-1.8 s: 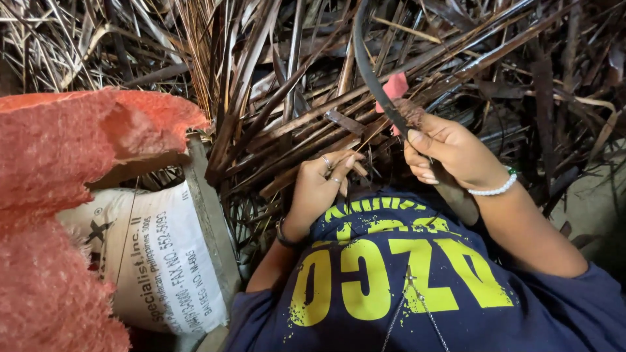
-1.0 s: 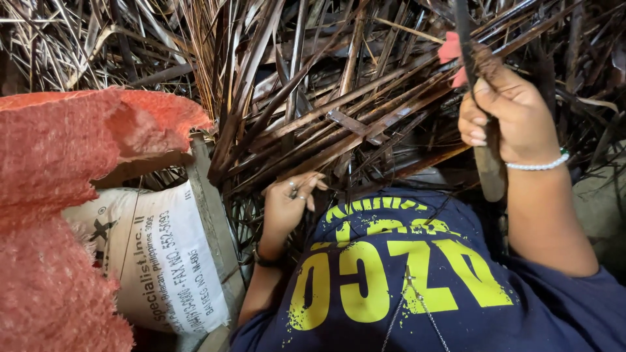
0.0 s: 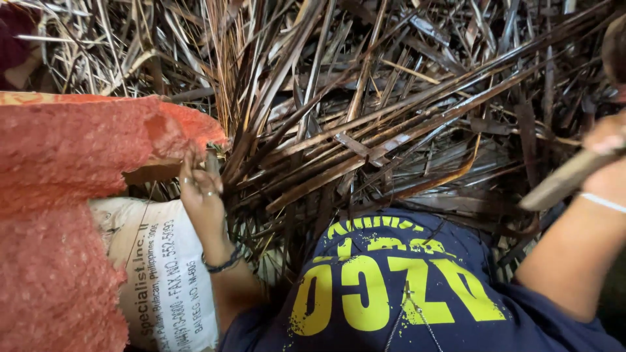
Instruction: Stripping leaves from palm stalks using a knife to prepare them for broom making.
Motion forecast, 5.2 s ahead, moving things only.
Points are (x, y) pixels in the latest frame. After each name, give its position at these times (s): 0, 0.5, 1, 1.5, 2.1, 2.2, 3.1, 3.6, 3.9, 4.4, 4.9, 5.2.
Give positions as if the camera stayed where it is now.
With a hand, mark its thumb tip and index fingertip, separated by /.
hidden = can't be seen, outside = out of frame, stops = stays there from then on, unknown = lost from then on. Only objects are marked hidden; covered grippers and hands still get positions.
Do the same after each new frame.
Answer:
curved knife with wooden handle: (602, 154) (416, 149) (390, 169) (490, 119) (509, 122) (524, 118) (455, 125) (400, 151) (415, 134) (414, 127) (399, 131) (519, 57)
thin brown palm midrib: (411, 125) (289, 127) (233, 149) (291, 94) (421, 119) (455, 108) (410, 130) (389, 146) (399, 138) (395, 138) (384, 144) (414, 107)
left hand: (200, 173)/(189, 152) (195, 104)/(191, 91) (121, 172)/(129, 176) (304, 96)/(305, 98) (363, 124)/(372, 126) (360, 150)/(367, 143) (372, 162)/(380, 159) (389, 155)/(395, 153) (382, 159)/(394, 165) (375, 150)/(384, 150) (367, 154)/(377, 164) (355, 161)/(359, 177)
right hand: outside/(621, 139) (426, 171)/(403, 169) (409, 188)/(387, 190) (494, 132)/(490, 76) (519, 113)/(502, 149) (543, 107)/(528, 150) (458, 135)/(449, 91) (409, 161)/(390, 132) (416, 142)/(398, 116) (423, 137)/(410, 120) (413, 142)/(393, 114) (490, 89)/(488, 62)

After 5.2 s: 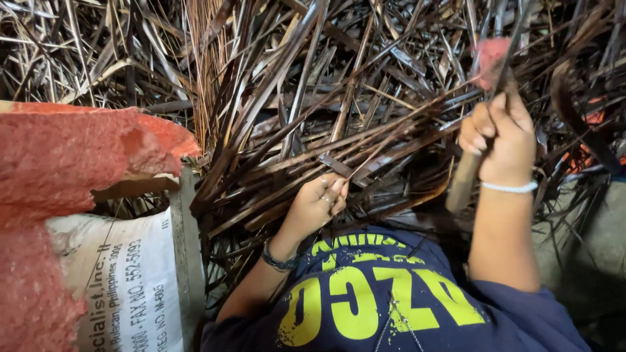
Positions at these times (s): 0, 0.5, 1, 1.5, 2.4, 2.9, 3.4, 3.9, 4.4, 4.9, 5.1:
curved knife with wooden handle: (496, 93) (415, 128) (421, 127) (382, 142) (373, 165) (404, 148) (449, 124) (415, 117) (411, 115) (412, 121) (410, 122)
thin brown palm midrib: (401, 132) (386, 152) (375, 146) (364, 169) (359, 175) (360, 171) (380, 145) (222, 155) (92, 154) (193, 30) hidden
left hand: (342, 182)/(346, 198) (352, 190)/(349, 198) (341, 200)/(343, 196) (346, 196)/(348, 199) (351, 186)/(357, 193) (345, 185)/(352, 191) (337, 195)/(340, 202) (182, 147)/(213, 135) (105, 118)/(93, 79) (204, 89)/(200, 76) (202, 92)/(212, 70)
right hand: (470, 119)/(468, 95) (418, 138)/(408, 129) (424, 163)/(418, 170) (392, 161)/(388, 156) (388, 182)/(377, 173) (418, 160)/(405, 136) (450, 147)/(443, 131) (418, 118)/(416, 102) (415, 120)/(410, 100) stops

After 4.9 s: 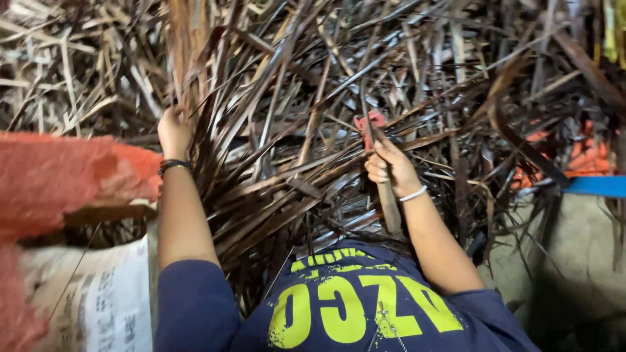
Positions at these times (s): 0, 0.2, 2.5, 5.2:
curved knife with wooden handle: (374, 142) (373, 143) (352, 98) (344, 116)
left hand: (187, 120)/(183, 109) (183, 121)/(193, 102) (366, 125)/(365, 124) (356, 142)/(359, 134)
right hand: (376, 145)/(372, 126) (377, 142)/(371, 127) (564, 32)/(614, 2) (614, 31)/(612, 8)

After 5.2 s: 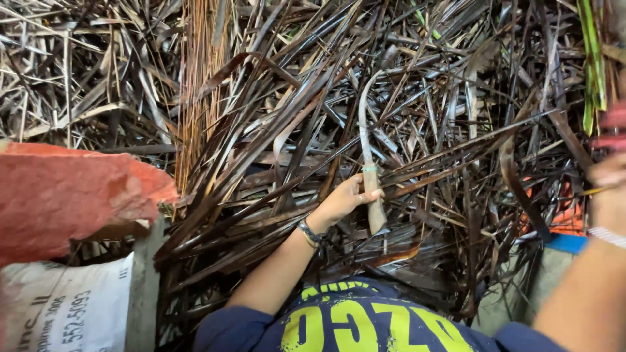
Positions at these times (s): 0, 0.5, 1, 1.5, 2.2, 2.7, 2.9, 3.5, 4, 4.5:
curved knife with wooden handle: (369, 164) (367, 167) (384, 167) (377, 183) (371, 203) (364, 199) (359, 200) (339, 190) (314, 177) (355, 194)
green and brown palm leaflet: hidden (372, 115) (381, 93) (359, 126) (356, 113) (345, 131) (338, 115) (310, 108) (292, 95) (321, 98)
pair of brownish palm leaflets: hidden (380, 125) (387, 138) (391, 141) (391, 129) (386, 126) (388, 133) (420, 145) (496, 130) (452, 146)
left hand: (380, 192)/(380, 183) (379, 191)/(376, 173) (385, 210)/(378, 187) (375, 214)/(371, 191) (363, 234)/(358, 202) (352, 230)/(352, 200) (352, 227)/(347, 201) (338, 221)/(330, 198) (322, 215)/(316, 191) (356, 231)/(355, 200)
right hand: (617, 132)/(613, 111) (390, 238)/(383, 241) (368, 242)/(364, 231) (383, 230)/(371, 218) (375, 230)/(376, 204) (379, 226)/(374, 214) (379, 223)/(371, 212) (428, 207)/(422, 230) (450, 206)/(428, 199) (475, 215)/(482, 229)

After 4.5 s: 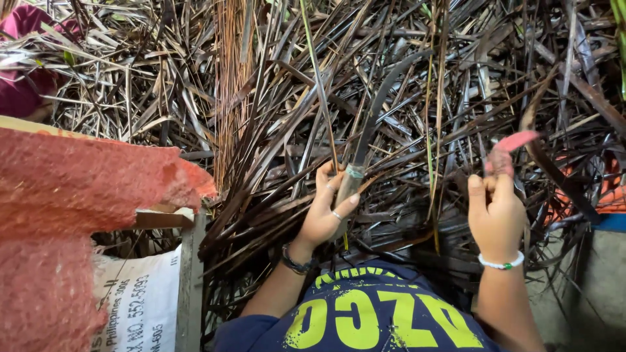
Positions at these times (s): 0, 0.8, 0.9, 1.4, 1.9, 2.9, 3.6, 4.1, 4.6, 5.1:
curved knife with wooden handle: (357, 166) (380, 190) (393, 190) (378, 201) (389, 195) (363, 209) (364, 208) (363, 207) (363, 203) (381, 179)
green and brown palm leaflet: (319, 83) (357, 87) (356, 84) (464, 107) (474, 124) (430, 120) (449, 130) (453, 143) (455, 150) (453, 131)
left hand: (359, 197)/(359, 173) (345, 185)/(342, 166) (339, 183)/(343, 172) (370, 203)/(376, 198) (366, 204)/(371, 196) (353, 201)/(356, 205) (353, 199)/(355, 197) (349, 199)/(355, 200) (347, 198)/(355, 188) (353, 204)/(355, 193)
right hand: (475, 179)/(484, 194) (376, 220)/(385, 187) (386, 213)/(394, 187) (384, 218)/(377, 191) (391, 209)/(384, 168) (371, 217)/(360, 184) (372, 213)/(358, 186) (371, 213)/(357, 194) (368, 205)/(359, 191) (387, 186)/(378, 188)

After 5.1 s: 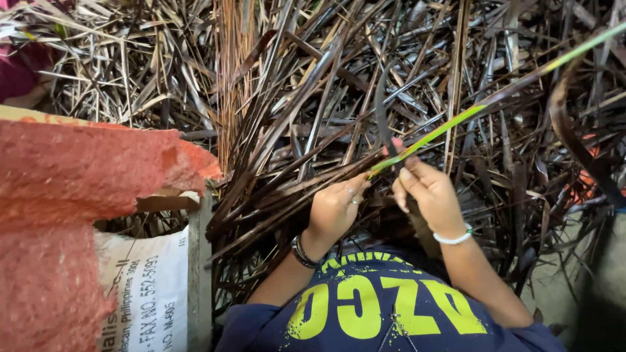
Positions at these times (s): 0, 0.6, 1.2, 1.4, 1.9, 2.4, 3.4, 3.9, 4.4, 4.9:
curved knife with wooden handle: (396, 161) (497, 124) (404, 155) (404, 160) (424, 149) (508, 127) (593, 184) (462, 143) (481, 115) (543, 141)
green and brown palm leaflet: (479, 108) (446, 128) (438, 136) (417, 147) (418, 143) (434, 136) (236, 110) (303, 61) (274, 95) (274, 95)
left hand: (364, 187)/(367, 176) (273, 191)/(282, 180) (378, 181)/(375, 167) (364, 181)/(366, 189) (334, 181)/(343, 179) (291, 180)/(310, 165) (216, 135)/(208, 120) (278, 122)/(276, 81) (233, 137)/(228, 117) (214, 153)/(147, 124)
right hand: (402, 169)/(392, 171) (492, 135)/(486, 130) (410, 163)/(404, 171) (411, 169)/(406, 167) (426, 147)/(421, 142) (509, 130)/(506, 122) (620, 169)/(621, 165) (456, 166)/(459, 151) (468, 160)/(485, 132) (510, 177)/(568, 138)

